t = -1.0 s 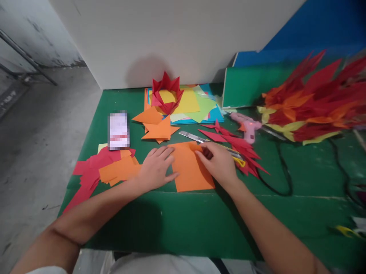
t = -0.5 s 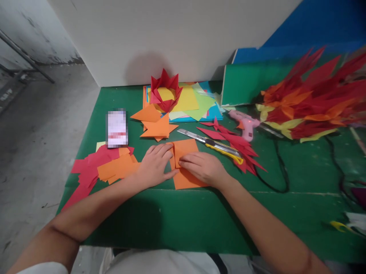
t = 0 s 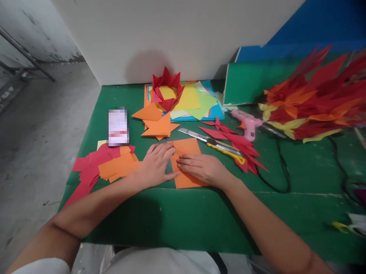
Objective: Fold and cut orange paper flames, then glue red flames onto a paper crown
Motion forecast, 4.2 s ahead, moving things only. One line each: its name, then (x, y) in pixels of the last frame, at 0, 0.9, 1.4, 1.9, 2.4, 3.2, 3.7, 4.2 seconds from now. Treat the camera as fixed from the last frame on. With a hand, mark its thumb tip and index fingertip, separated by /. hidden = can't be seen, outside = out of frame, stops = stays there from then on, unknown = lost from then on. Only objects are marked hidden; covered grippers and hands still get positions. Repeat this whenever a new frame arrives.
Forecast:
right hand: (186, 170)/(177, 168) (186, 171)/(178, 171) (186, 171)/(177, 172) (186, 172)/(177, 171) (185, 172)/(179, 173) (184, 173)/(178, 173) (185, 171)/(178, 171) (181, 159)/(178, 159)

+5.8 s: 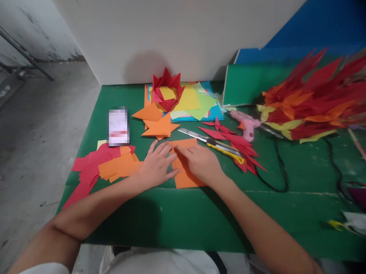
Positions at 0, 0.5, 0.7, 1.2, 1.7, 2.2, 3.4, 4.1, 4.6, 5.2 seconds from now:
orange paper sheet: (186, 167) (186, 167) (186, 167) (188, 168) (188, 158) (195, 151) (180, 167) (178, 157) stops
left hand: (179, 168)/(175, 158) (179, 169)/(177, 158) (178, 169)/(176, 160) (176, 155)/(175, 157) (164, 146)/(168, 147) (167, 146)/(167, 145) (175, 158)/(178, 155) (173, 158)/(173, 159) (173, 159)/(174, 156) (171, 159)/(177, 158)
right hand: (187, 155)/(177, 147) (184, 152)/(174, 144) (181, 152)/(179, 146) (180, 155)/(179, 156) (199, 145)/(198, 148) (219, 134)/(216, 133) (198, 162)/(184, 164) (184, 162)/(186, 166) (179, 157)/(185, 160) (178, 156)/(187, 158)

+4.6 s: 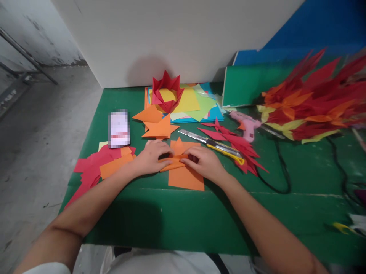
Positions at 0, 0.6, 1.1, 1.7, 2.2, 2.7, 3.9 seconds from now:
right hand: (180, 158)/(185, 161) (178, 157)/(187, 159) (183, 158)/(187, 160) (176, 172)/(167, 169) (175, 174)/(164, 169) (172, 176)/(162, 172) (195, 165)/(191, 168)

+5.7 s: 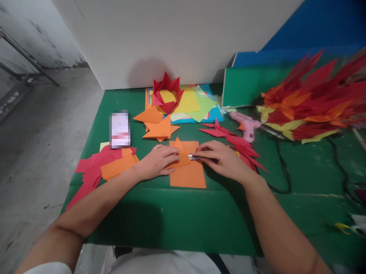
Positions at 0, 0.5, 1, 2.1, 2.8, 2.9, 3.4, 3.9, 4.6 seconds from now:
yellow utility knife: (214, 158) (214, 157) (216, 157) (215, 154) (207, 159) (205, 160) (198, 162) (203, 157) (211, 143)
left hand: (176, 167)/(177, 163) (170, 159)/(180, 158) (171, 158)/(180, 157) (169, 156)/(180, 156) (171, 157)/(181, 156) (171, 156)/(180, 156) (172, 156)/(180, 156) (170, 154)/(180, 156) (177, 168)/(189, 164)
right hand: (201, 157)/(191, 156) (203, 157)/(192, 157) (207, 157)/(195, 159) (209, 154)/(195, 157) (199, 161)/(186, 161) (196, 162)/(184, 163) (188, 167)/(178, 167) (203, 158)/(189, 155) (189, 158)/(174, 148)

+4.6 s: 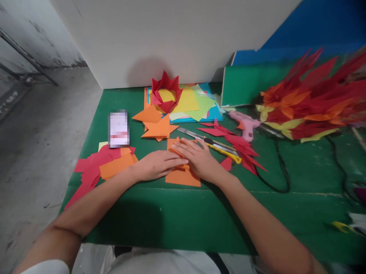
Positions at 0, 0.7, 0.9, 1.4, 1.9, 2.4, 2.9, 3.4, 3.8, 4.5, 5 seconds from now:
orange paper sheet: (179, 152) (180, 154) (179, 152) (165, 128) (160, 127) stops
orange paper sheet: (184, 167) (184, 167) (184, 167) (184, 167) (184, 163) (185, 172) (217, 188) (190, 166) (188, 162) (183, 166) (182, 165)
orange paper strip: (178, 167) (159, 170) (153, 171) (139, 174) stops
left hand: (175, 167)/(187, 163) (168, 165)/(163, 154) (173, 170)/(173, 153) (150, 138)/(159, 139) (172, 154)/(174, 143) (173, 158)/(177, 150) (163, 141)/(165, 138) (167, 159)/(176, 163) (168, 165)/(178, 169) (164, 162)/(170, 166) (166, 159)/(173, 160)
right hand: (188, 157)/(172, 147) (178, 168)/(175, 153) (182, 163)/(177, 162) (192, 152)/(189, 134) (182, 161)/(181, 140) (190, 151)/(193, 130) (224, 165)/(221, 162) (193, 147)/(193, 143) (194, 148)/(187, 147) (184, 167)/(174, 169) (181, 169)/(173, 170)

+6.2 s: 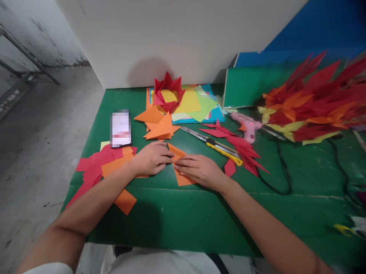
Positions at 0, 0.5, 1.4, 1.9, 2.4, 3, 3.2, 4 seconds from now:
orange paper sheet: (184, 167) (184, 166) (184, 167) (184, 168) (193, 173) (187, 181) (187, 185) (186, 185)
left hand: (169, 162)/(173, 165) (169, 160)/(174, 163) (166, 158)/(172, 159) (173, 155)/(172, 155) (181, 160)/(174, 145) (183, 158)/(170, 150) (184, 161)/(172, 152) (186, 165)/(181, 163)
right hand: (180, 172)/(174, 169) (180, 172)/(173, 170) (181, 173)/(173, 171) (181, 174)/(174, 172) (187, 158)/(184, 155) (185, 156)/(186, 157) (183, 157)/(184, 157) (188, 151)/(188, 153)

